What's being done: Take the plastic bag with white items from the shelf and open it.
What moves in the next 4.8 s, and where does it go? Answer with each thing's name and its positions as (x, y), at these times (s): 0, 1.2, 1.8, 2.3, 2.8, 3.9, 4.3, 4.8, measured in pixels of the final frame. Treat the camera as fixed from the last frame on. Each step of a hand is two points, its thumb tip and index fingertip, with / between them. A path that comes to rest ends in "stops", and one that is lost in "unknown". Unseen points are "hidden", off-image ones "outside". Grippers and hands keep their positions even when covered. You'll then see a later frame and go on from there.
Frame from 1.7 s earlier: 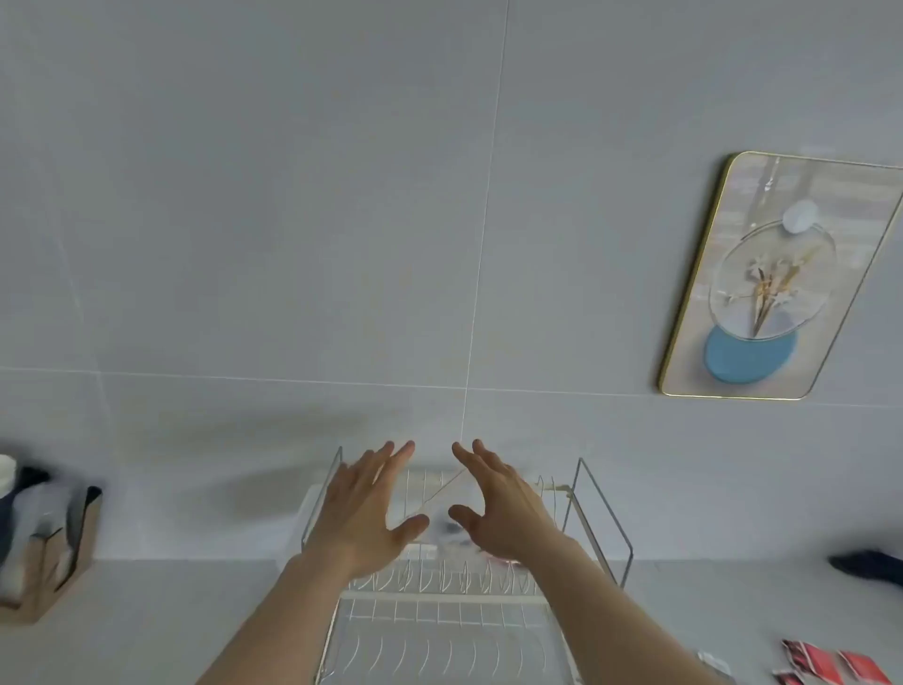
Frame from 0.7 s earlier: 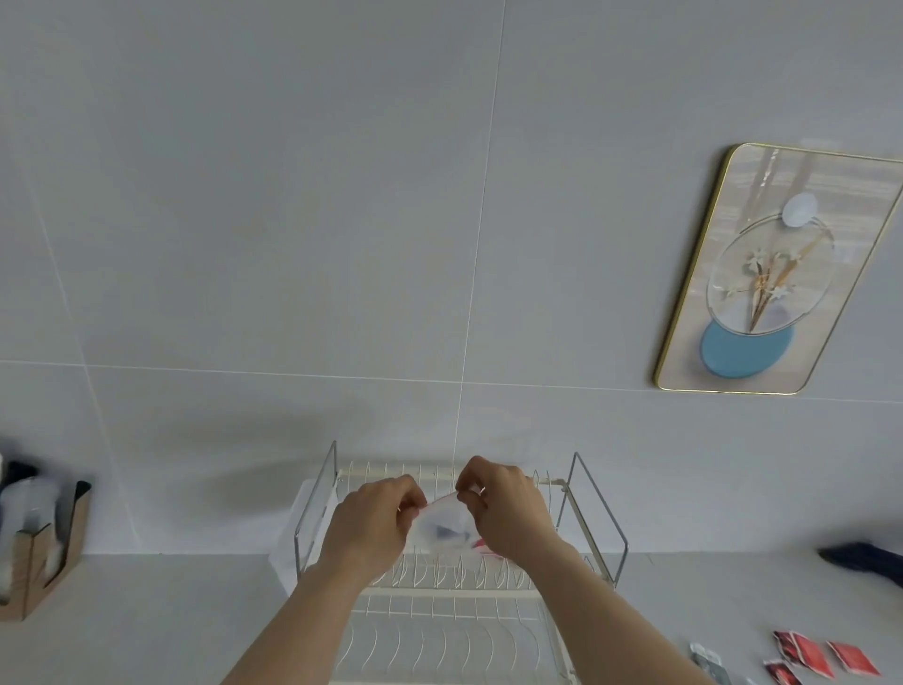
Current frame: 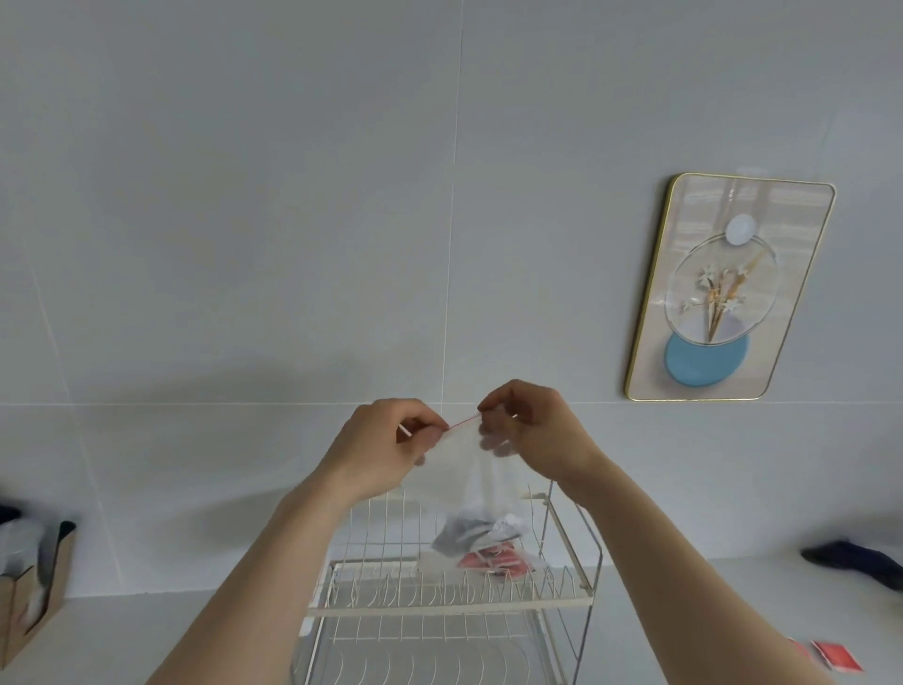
clear zip bag (for white packets): (467, 487) outside outside outside outside outside outside outside
bunch of white packets: (476, 534) outside outside outside outside outside outside outside
left hand: (435, 430)/(446, 436) outside outside outside outside outside outside/(506, 680) outside
right hand: (494, 419)/(485, 418) outside outside outside outside outside outside outside

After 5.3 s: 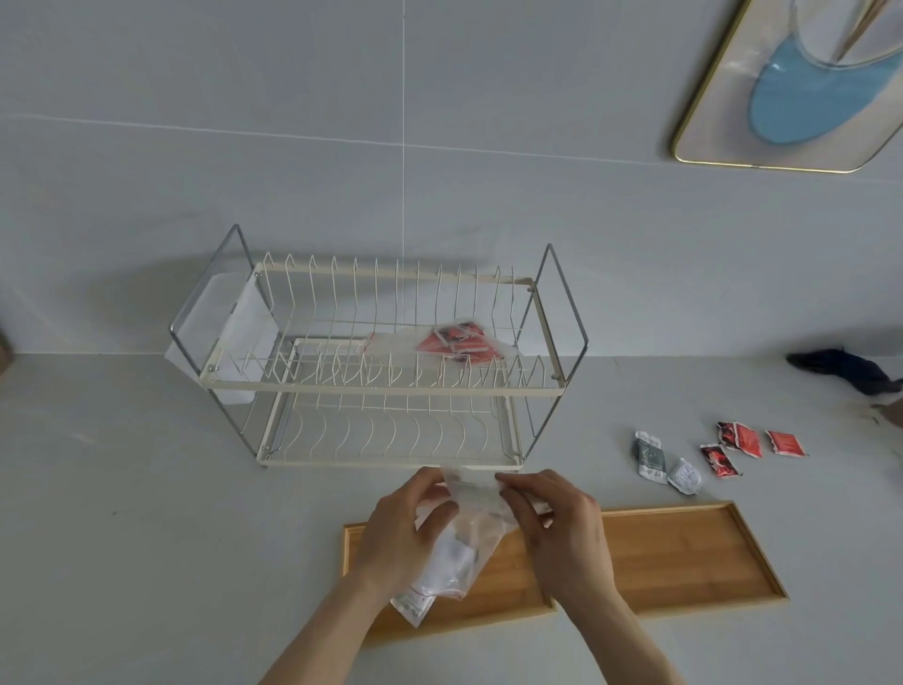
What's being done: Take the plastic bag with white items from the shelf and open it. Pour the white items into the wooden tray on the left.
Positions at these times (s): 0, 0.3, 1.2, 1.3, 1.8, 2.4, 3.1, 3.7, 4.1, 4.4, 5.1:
clear zip bag (for white packets): (463, 534) (464, 538) (518, 541) (513, 549) (522, 529) (441, 501) (195, 585) (144, 599) stops
bunch of white packets: (443, 572) (442, 582) (502, 580) (494, 586) (448, 588) stops
left hand: (453, 503)/(457, 482) (468, 511)/(465, 482) (497, 549)/(495, 505) (493, 546)/(491, 502) (486, 524)/(490, 497) (425, 520)/(420, 501) (166, 616)/(170, 592) (160, 621)/(89, 584) (248, 552)/(207, 488) (327, 498)/(318, 443) (399, 361)/(393, 332)
right hand: (503, 500)/(494, 490) (498, 507)/(489, 501) (552, 490)/(555, 485) (533, 511)/(542, 479) (551, 516)/(544, 504) (496, 487)/(481, 496) (307, 556)/(322, 519) (271, 579)/(298, 500) (350, 528)/(361, 460) (427, 489)/(441, 443) (434, 373)/(441, 310)

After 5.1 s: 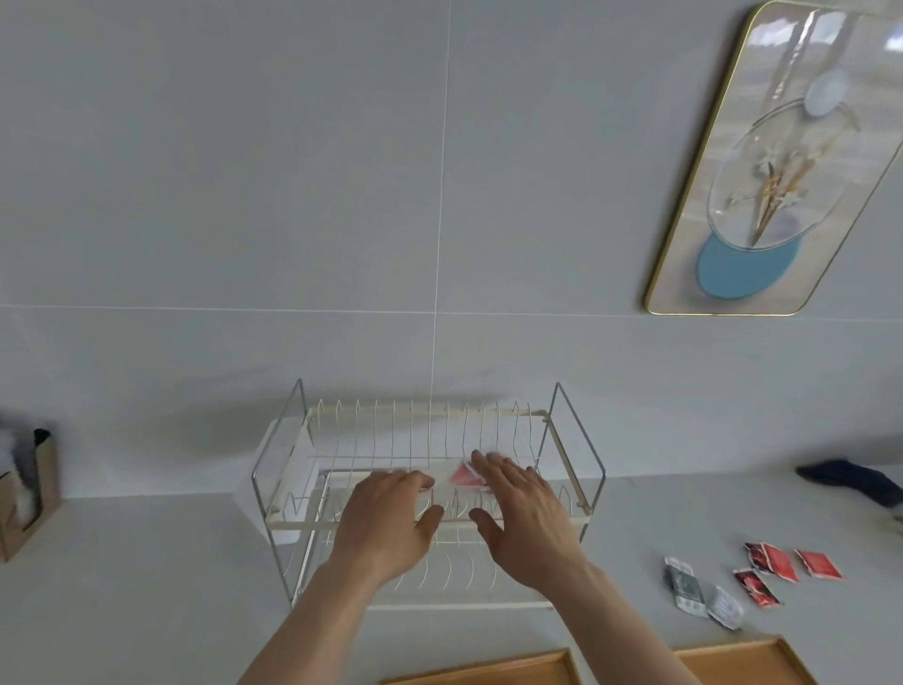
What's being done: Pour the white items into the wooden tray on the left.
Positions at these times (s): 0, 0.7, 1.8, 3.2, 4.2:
clear zip bag (for red packets): (454, 476) (462, 463) (448, 665) outside outside
bunch of red packets: (468, 476) (471, 488) hidden outside (504, 684)
left hand: (443, 497)/(434, 469) (440, 436)/(452, 428) (464, 612)/(462, 620) (397, 650)/(390, 665) outside/(424, 606)
right hand: (473, 507)/(475, 448) (494, 449)/(492, 455) (472, 620)/(466, 637) (493, 679)/outside (529, 627)/(520, 648)

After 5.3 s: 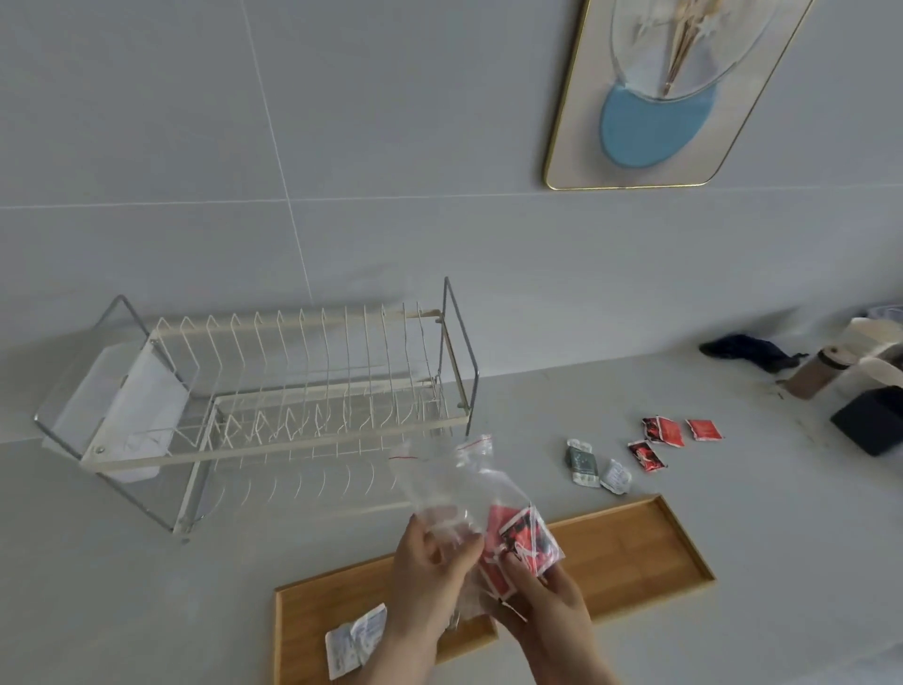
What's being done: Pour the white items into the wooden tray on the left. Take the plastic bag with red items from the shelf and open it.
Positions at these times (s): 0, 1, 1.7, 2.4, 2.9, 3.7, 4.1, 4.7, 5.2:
clear zip bag (for red packets): (473, 511) (683, 529) (674, 514) (676, 502) (663, 506) (725, 454) (664, 489) (482, 541) (239, 632)
bunch of red packets: (518, 544) (652, 507) (641, 543) (648, 548) (637, 560) (643, 554) stops
left hand: (489, 534)/(460, 512) (685, 516)/(677, 474) (650, 500)/(638, 482) (625, 512)/(636, 506) (649, 521)/(623, 499) (683, 469)/(649, 459) (603, 478)/(598, 482) (417, 512)/(416, 520) (187, 681)/(139, 646)
right hand: (500, 571)/(498, 550) (679, 499)/(672, 495) (673, 514)/(668, 513) (674, 489)/(676, 492) (662, 518)/(660, 524) (718, 482)/(711, 475) (665, 499)/(646, 492) (532, 500)/(527, 510) (344, 580)/(340, 556)

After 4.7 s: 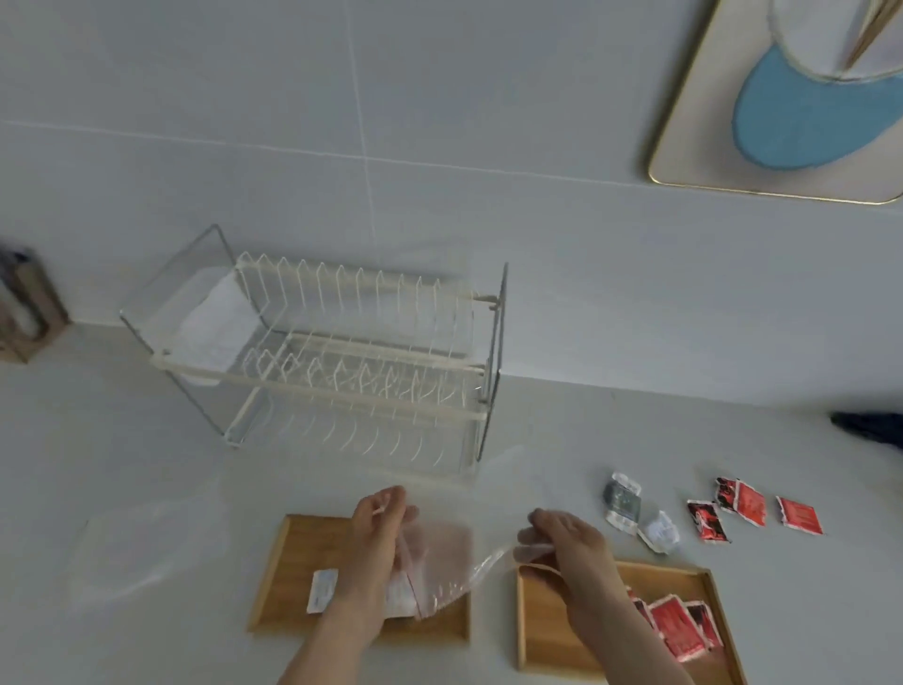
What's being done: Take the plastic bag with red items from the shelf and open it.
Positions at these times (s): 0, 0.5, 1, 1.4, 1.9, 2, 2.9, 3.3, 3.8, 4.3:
clear zip bag (for red packets): (459, 544) (228, 539) (92, 522) (90, 530) (90, 530) (90, 530) hidden hidden hidden hidden
gray-green and white packet: (624, 501) (624, 501) (624, 501) (624, 501) (624, 501) (624, 501) (624, 501) (624, 501) (619, 503) (504, 511)
small white packet: (659, 531) (659, 531) (659, 531) (659, 531) (659, 531) (659, 531) (659, 531) (659, 531) (667, 541) (561, 514)
left hand: (407, 492)/(408, 498) (184, 563)/(162, 519) (93, 562)/(55, 505) (111, 543)/(76, 488) (256, 540)/(240, 467) (296, 540)/(280, 466) (654, 530)/(646, 469) (644, 508)/(634, 453) (627, 508)/(618, 485) (522, 521)/(499, 500)
right hand: (534, 521)/(526, 529) (332, 529)/(335, 507) (176, 533)/(206, 493) (151, 549)/(213, 470) (284, 549)/(342, 478) (323, 547)/(380, 480) (690, 540)/(698, 508) (670, 548)/(655, 500) (671, 540)/(666, 533) (569, 519)/(569, 504)

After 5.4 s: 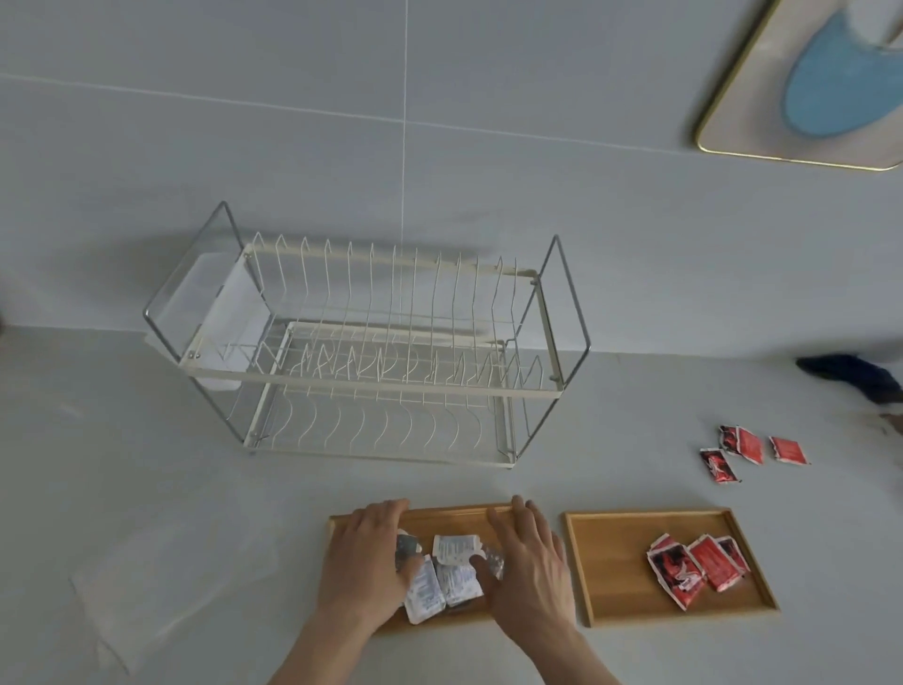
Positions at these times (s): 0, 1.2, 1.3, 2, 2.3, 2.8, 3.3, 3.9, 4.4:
gray-green and white packet: (406, 544) hidden hidden hidden hidden hidden hidden (437, 543) (437, 543)
red and black packet: (718, 466) (718, 466) (716, 462) (667, 467) (687, 447) (727, 452) (721, 452) (647, 496) (643, 545)
red packet: (787, 451) (787, 451) (781, 451) (749, 444) (751, 453) (773, 456) (768, 451) (703, 490) (683, 539)
red packet: (749, 446) (749, 446) (749, 446) (735, 439) (742, 451) (770, 456) (766, 451) (700, 491) (679, 541)
red and black packet: (729, 439) (729, 439) (729, 439) (729, 439) (729, 439) (742, 434) (737, 436) (663, 483) (664, 533)
left hand: (425, 543)/(409, 490) (766, 479)/(764, 459) (747, 477)/(757, 458) (703, 462)/(689, 449) (727, 434)/(717, 439) (759, 438)/(738, 428) (751, 442)/(735, 423) (681, 483)/(664, 482) (681, 539)/(670, 525)
right hand: (472, 573)/(487, 527) (810, 465)/(791, 448) (816, 462)/(787, 441) (750, 432)/(748, 435) (753, 441)/(771, 448) (790, 446)/(785, 446) (783, 440)/(784, 440) (716, 479)/(715, 462) (697, 545)/(695, 528)

